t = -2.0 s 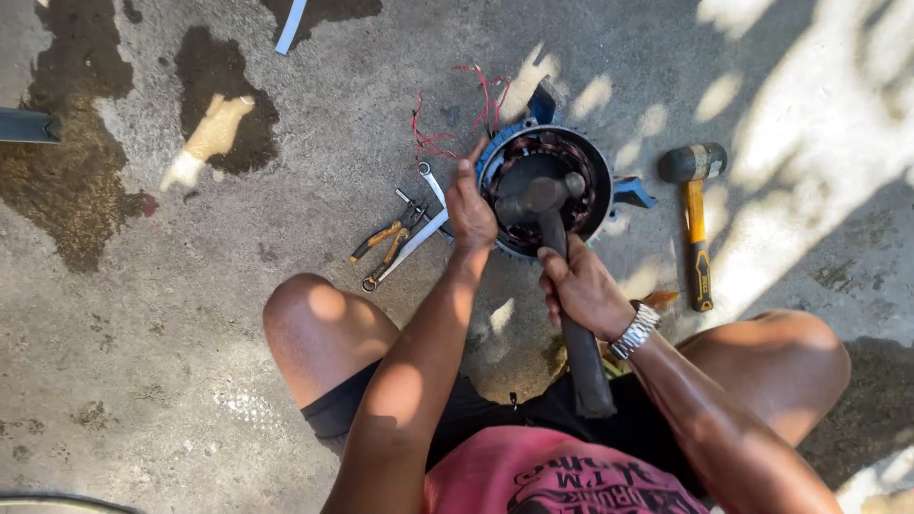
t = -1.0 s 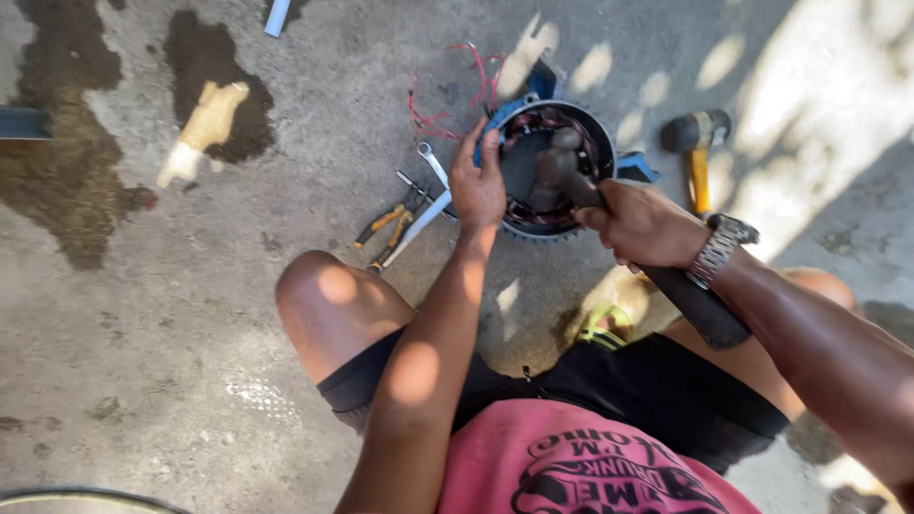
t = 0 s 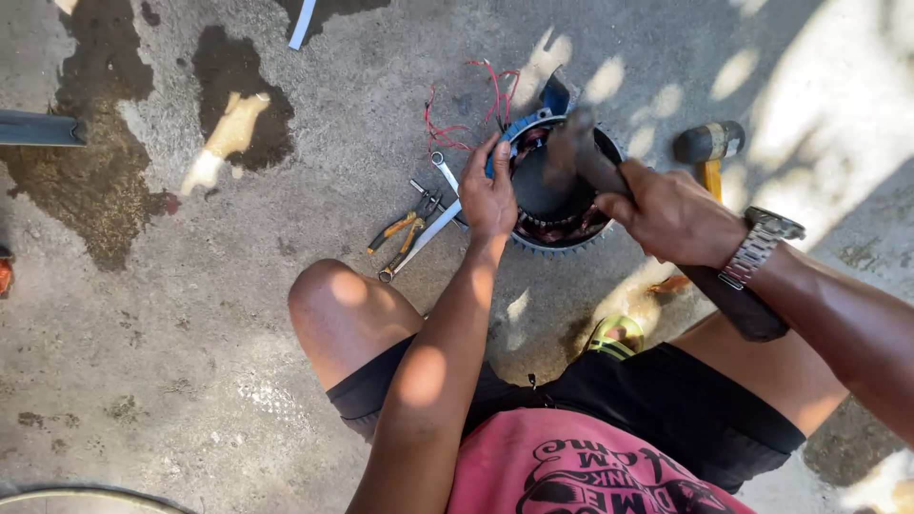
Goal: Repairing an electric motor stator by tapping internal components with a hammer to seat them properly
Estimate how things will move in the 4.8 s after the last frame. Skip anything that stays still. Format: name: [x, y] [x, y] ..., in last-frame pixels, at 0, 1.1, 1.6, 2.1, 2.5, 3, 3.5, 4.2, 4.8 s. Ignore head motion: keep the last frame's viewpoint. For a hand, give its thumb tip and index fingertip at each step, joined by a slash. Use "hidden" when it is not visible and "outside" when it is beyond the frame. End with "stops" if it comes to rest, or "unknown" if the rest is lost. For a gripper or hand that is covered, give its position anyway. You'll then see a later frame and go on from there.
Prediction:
ball-peen hammer with dark handle: [631, 204] [603, 179] [615, 211] [594, 271] [610, 264] [642, 244] [648, 245] [660, 183] [615, 251]
blue motor stator with copper windings: [558, 181] [558, 181] [558, 181] [558, 181] [558, 181] [558, 181] [558, 181] [558, 181] [574, 160]
left hand: [507, 145]/[500, 133] [498, 146]/[496, 132] [485, 147]/[499, 132] [484, 150]/[498, 135] [486, 150]/[502, 137] [485, 149]/[501, 135] [487, 153]/[499, 143] [484, 150]/[498, 140] [514, 129]/[507, 127]
right hand: [603, 201]/[623, 206] [582, 192]/[604, 174] [599, 221]/[624, 213] [586, 280]/[588, 262] [597, 268]/[600, 262] [623, 245]/[629, 234] [615, 258]/[638, 243] [624, 189]/[637, 176] [603, 265]/[615, 239]

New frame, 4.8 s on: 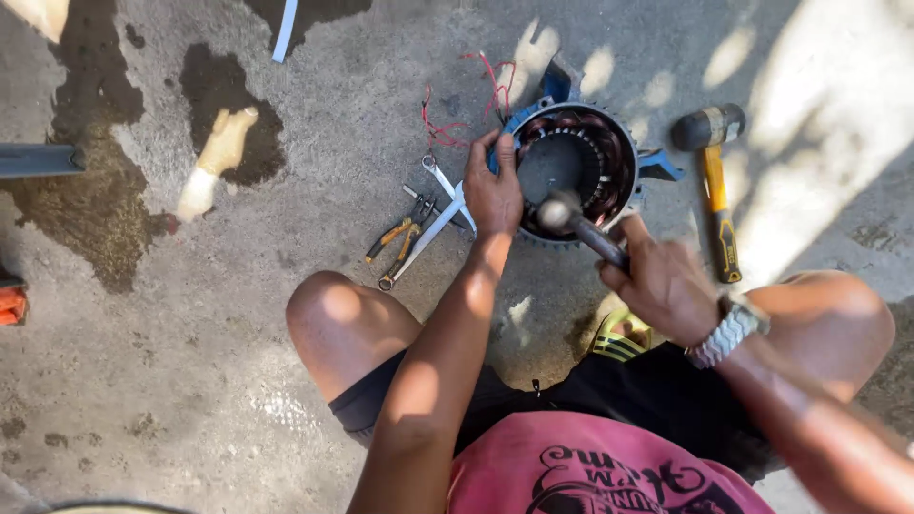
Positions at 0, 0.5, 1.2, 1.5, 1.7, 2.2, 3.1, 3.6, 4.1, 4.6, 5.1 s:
ball-peen hammer with dark handle: [617, 257] [634, 271] [621, 235] [602, 223] [629, 194] [611, 250] [747, 186] [637, 222] [604, 230] stops
blue motor stator with copper windings: [566, 171] [570, 169] [574, 167] [574, 168] [573, 172] [576, 165] [567, 174] [548, 164] [536, 150] stops
left hand: [506, 135]/[499, 131] [554, 121]/[548, 96] [498, 180]/[491, 157] [499, 183]/[493, 158] [498, 184]/[495, 161] [492, 177]/[488, 150] [524, 202]/[488, 164] [501, 159]/[476, 118] [408, 111]/[412, 96] unknown
right hand: [605, 272]/[616, 243] [615, 261]/[620, 268] [589, 220]/[597, 224] [572, 212]/[579, 218] [611, 176]/[614, 190] [584, 237]/[592, 240] [722, 169]/[734, 170] [626, 208]/[632, 220] [499, 243]/[500, 233] [415, 155]/[412, 136] [445, 212]/[434, 199]

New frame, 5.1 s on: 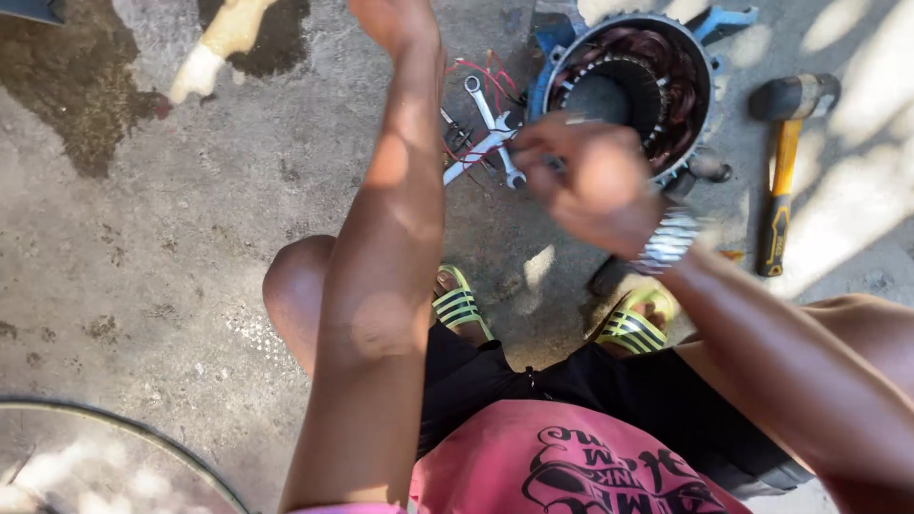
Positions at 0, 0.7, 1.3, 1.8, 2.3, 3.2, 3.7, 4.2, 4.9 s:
ball-peen hammer with dark handle: [665, 207] [665, 207] [665, 207] [665, 207] [676, 222] [822, 234] [806, 216] [782, 203] [766, 199]
thin dark metal punch: hidden [429, 91] [605, 103] [589, 101] [578, 117] hidden hidden hidden hidden
right hand: [538, 158]/[529, 140] [774, 119]/[774, 125] [828, 135]/[831, 153] [674, 223]/[693, 230] [653, 223]/[688, 225] [749, 232]/[776, 220] [732, 226]/[740, 219] [712, 219]/[719, 213] [700, 213]/[700, 212]

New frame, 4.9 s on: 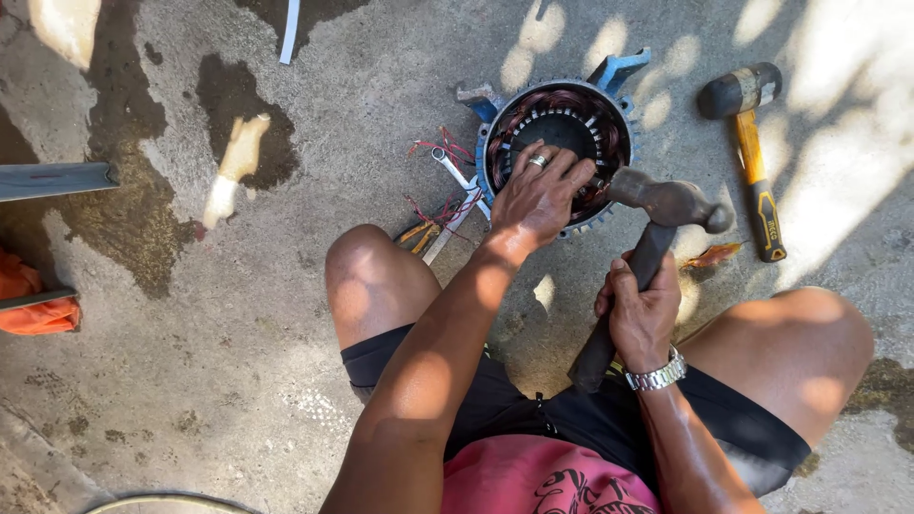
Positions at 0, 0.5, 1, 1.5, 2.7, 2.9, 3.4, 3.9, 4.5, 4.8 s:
ball-peen hammer with dark handle: [643, 264] [651, 270] [629, 263] [634, 264] [641, 271] [643, 271] [637, 266] [637, 269] [684, 271] [621, 264]
right hand: [621, 262]/[622, 262] [619, 264]/[623, 262] [605, 260]/[613, 253] [611, 263]/[620, 254] [610, 265]/[617, 259] [616, 269]/[623, 261] [613, 266]/[618, 259] [613, 265]/[620, 258] [649, 259]/[658, 252] [594, 260]/[602, 256]

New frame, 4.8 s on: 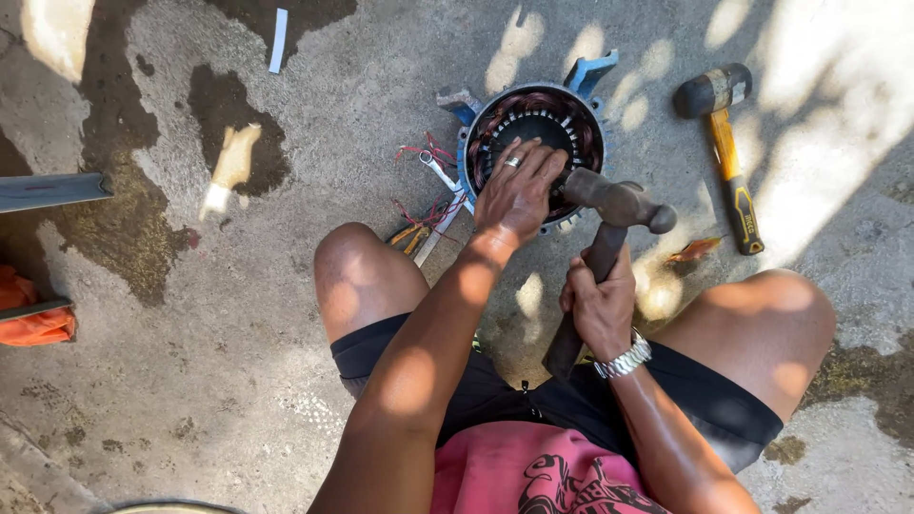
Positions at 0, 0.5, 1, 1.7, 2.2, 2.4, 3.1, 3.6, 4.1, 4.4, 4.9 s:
ball-peen hammer with dark handle: [600, 261] [609, 264] [603, 266] [609, 256] [635, 267] [627, 261] [619, 252] [609, 251] [598, 254] [658, 251] [659, 260]
left hand: [548, 175]/[563, 156] [547, 172]/[563, 144] [547, 172]/[564, 144] [545, 169]/[563, 140] [543, 165]/[556, 139] [542, 166]/[558, 140] [544, 166]/[555, 138] [541, 167]/[555, 140] [540, 167]/[552, 139] [539, 173]/[560, 153] [540, 174]/[563, 163]
right hand: [577, 259]/[585, 256] [590, 264]/[599, 258] [579, 264]/[587, 261] [592, 261]/[598, 256] [613, 267]/[621, 262] [599, 258]/[605, 252] [601, 258]/[611, 256] [592, 252]/[598, 249] [581, 252]/[587, 253] [629, 249]/[637, 246] [634, 255]/[643, 251]

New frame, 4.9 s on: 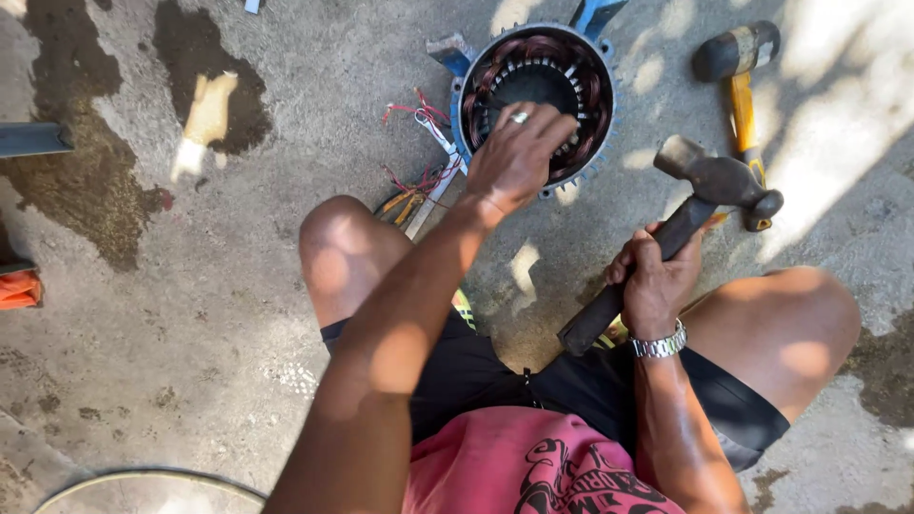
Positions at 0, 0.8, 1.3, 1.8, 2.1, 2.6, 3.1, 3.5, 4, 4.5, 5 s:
ball-peen hammer with dark handle: [671, 238] [669, 246] [669, 247] [668, 248] [666, 247] [664, 246] [654, 249] [611, 218] [607, 214] [606, 214] [636, 218]
left hand: [548, 143]/[573, 130] [541, 143]/[571, 132] [545, 142]/[571, 132] [547, 141]/[569, 130] [548, 142]/[571, 124] [546, 142]/[572, 122] [547, 128]/[567, 121] [560, 116]/[570, 98] [554, 128]/[571, 107] [555, 133]/[575, 109] [551, 135]/[576, 110]
right hand: [644, 232]/[654, 228] [640, 240]/[651, 233] [640, 242]/[652, 236] [638, 245]/[649, 238] [635, 250]/[648, 238] [632, 251]/[644, 237] [627, 251]/[639, 238] [592, 210]/[592, 213] [590, 209]/[589, 214] [588, 212]/[587, 219] [613, 212]/[610, 216]

